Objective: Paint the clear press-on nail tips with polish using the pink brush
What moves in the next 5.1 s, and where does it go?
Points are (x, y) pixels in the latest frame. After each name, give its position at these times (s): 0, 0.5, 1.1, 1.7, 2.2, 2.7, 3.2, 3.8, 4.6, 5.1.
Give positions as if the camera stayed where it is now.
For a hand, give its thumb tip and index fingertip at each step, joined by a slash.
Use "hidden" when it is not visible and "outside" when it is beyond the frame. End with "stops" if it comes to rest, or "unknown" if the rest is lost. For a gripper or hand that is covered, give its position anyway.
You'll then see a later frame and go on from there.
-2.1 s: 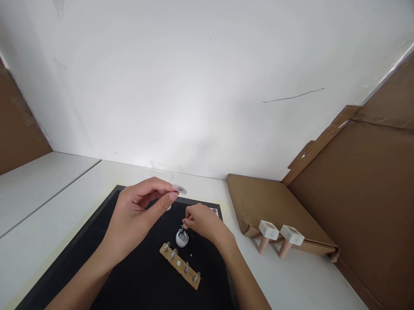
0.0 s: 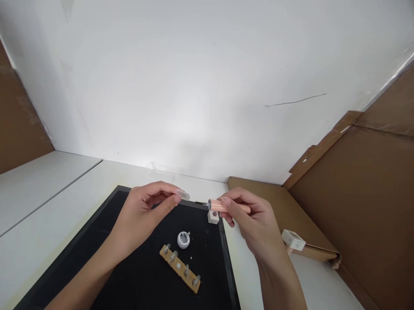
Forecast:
clear nail tip on metal stand: (183, 195) (188, 201) (189, 205) (189, 204) (192, 206) (191, 207) (194, 208) (191, 208) (191, 217) (191, 213)
pink polish brush: (225, 207) (231, 211) (222, 221) (240, 233) (223, 228) (232, 231) (224, 235) (230, 238) (229, 227) (238, 237)
left hand: (181, 194)/(185, 196) (185, 202)/(189, 205) (184, 204)/(186, 210) (183, 202)/(186, 210) (184, 202)/(190, 211) (184, 203)/(190, 208) (184, 205)/(190, 213) (184, 204)/(191, 210) (184, 206)/(194, 214) (183, 205)/(192, 208)
right hand: (220, 194)/(218, 207) (226, 196)/(220, 208) (215, 218)/(211, 215) (226, 223)/(220, 218) (219, 224)/(205, 215) (224, 223)/(214, 223) (218, 223)/(204, 219) (223, 226)/(210, 227) (223, 219)/(212, 217) (224, 231)/(216, 231)

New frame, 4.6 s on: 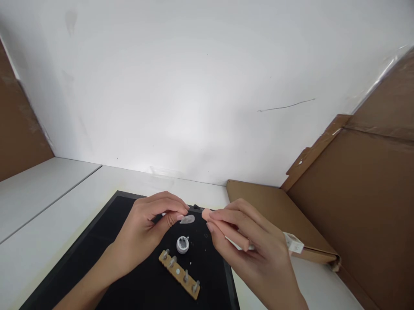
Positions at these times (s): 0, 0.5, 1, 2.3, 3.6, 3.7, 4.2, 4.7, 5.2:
clear nail tip on metal stand: (187, 220) (188, 216) (189, 218) (187, 221) (190, 212) stops
pink polish brush: (223, 227) (230, 237) (220, 230) (223, 222) (229, 232) (224, 230) (235, 232) (223, 234) (224, 228)
right hand: (217, 221)/(206, 218) (218, 232)/(209, 231) (211, 227)/(201, 221) (213, 219)/(205, 214) (215, 226)/(211, 219) (212, 224)/(207, 219) (221, 224)/(218, 222) (213, 227)/(206, 227) (214, 222)/(210, 220)

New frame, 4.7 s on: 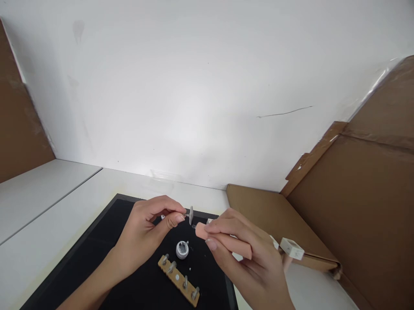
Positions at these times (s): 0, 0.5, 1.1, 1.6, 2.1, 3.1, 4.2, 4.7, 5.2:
clear nail tip on metal stand: (191, 215) (191, 217) (192, 216) (193, 220) (196, 228) (199, 228) (195, 226) (193, 224) (190, 218)
pink polish brush: (221, 239) (223, 234) (233, 242) (228, 234) (228, 229) (225, 228) (224, 220) (225, 221) (234, 221)
left hand: (182, 212)/(185, 218) (184, 215)/(187, 222) (184, 214)/(187, 221) (188, 217)/(189, 227) (191, 224)/(193, 236) (194, 224)/(194, 233) (191, 223)/(192, 232) (188, 219)/(190, 231) (186, 215)/(187, 223)
right hand: (212, 232)/(205, 232) (213, 227)/(209, 225) (218, 236)/(215, 235) (215, 226)/(213, 230) (216, 223)/(214, 225) (213, 220)/(211, 231) (215, 210)/(210, 218) (217, 212)/(212, 218) (224, 214)/(219, 211)

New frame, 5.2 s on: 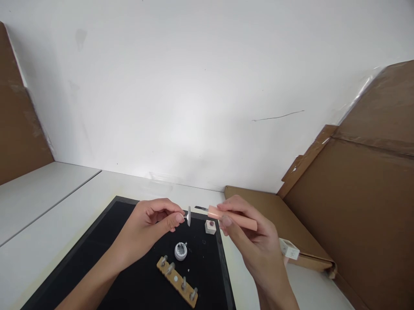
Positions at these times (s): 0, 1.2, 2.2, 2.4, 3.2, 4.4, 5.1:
clear nail tip on metal stand: (188, 216) (189, 215) (188, 211) (188, 209) (187, 208) (178, 199) (170, 193)
pink polish brush: (229, 218) (233, 229) (217, 227) (216, 227) (216, 226) (190, 242) (187, 253)
left hand: (184, 214)/(185, 221) (183, 215)/(187, 217) (185, 219)/(184, 217) (185, 219)/(184, 218) (184, 218)/(184, 217) (175, 208)/(174, 205) (168, 203)/(167, 198)
right hand: (220, 212)/(215, 209) (222, 224)/(213, 218) (210, 226)/(197, 215) (209, 226)/(196, 217) (210, 221)/(201, 218) (196, 244)/(185, 250) (189, 254)/(180, 253)

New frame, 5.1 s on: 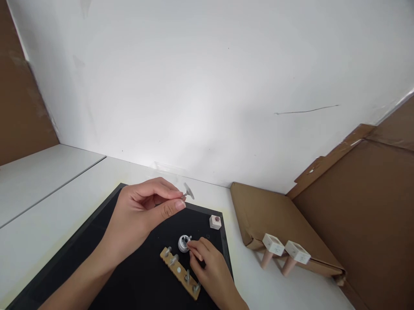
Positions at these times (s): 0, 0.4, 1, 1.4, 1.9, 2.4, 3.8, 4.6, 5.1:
clear nail tip on metal stand: (188, 191) (188, 190) (188, 191) (188, 191) (188, 191) (192, 201) (199, 217) (202, 221) (202, 222)
pink polish brush: (193, 249) (190, 250) (189, 249) (189, 248) (200, 249) (259, 223) (269, 239) (260, 238) (255, 236)
left hand: (185, 202)/(185, 197) (185, 201)/(185, 196) (185, 202)/(186, 196) (185, 201)/(186, 196) (186, 201)/(186, 196) (192, 203)/(192, 202) (202, 213)/(200, 219) (204, 217)/(202, 223) (205, 221)/(204, 226)
right hand: (196, 251)/(186, 249) (197, 254)/(184, 250) (195, 256)/(183, 252) (194, 254)/(183, 253) (201, 246)/(191, 250) (252, 224)/(234, 217) (254, 227)/(241, 226) (241, 222)/(235, 231) (238, 219)/(232, 232)

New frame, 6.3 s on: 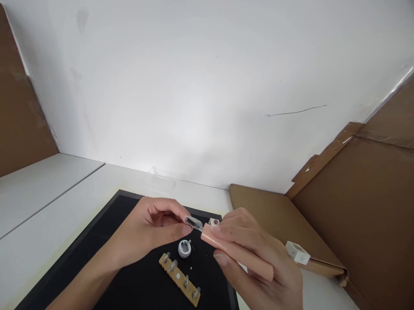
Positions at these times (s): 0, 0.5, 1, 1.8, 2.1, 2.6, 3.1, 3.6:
pink polish brush: (233, 250) (232, 251) (231, 248) (235, 246) (243, 231) (242, 228) (243, 234) (238, 233)
left hand: (192, 228)/(194, 222) (193, 228)/(195, 222) (192, 224)/(192, 221) (193, 220)/(194, 221) (194, 221)/(194, 225) (191, 220)/(197, 230) (190, 220)/(197, 229) (193, 221)/(192, 223)
right hand: (218, 245)/(213, 236) (219, 242)/(210, 233) (221, 237)/(210, 233) (222, 241)/(213, 234) (230, 226)/(223, 226) (226, 224)/(222, 224) (228, 231)/(223, 227) (229, 230)/(225, 227)

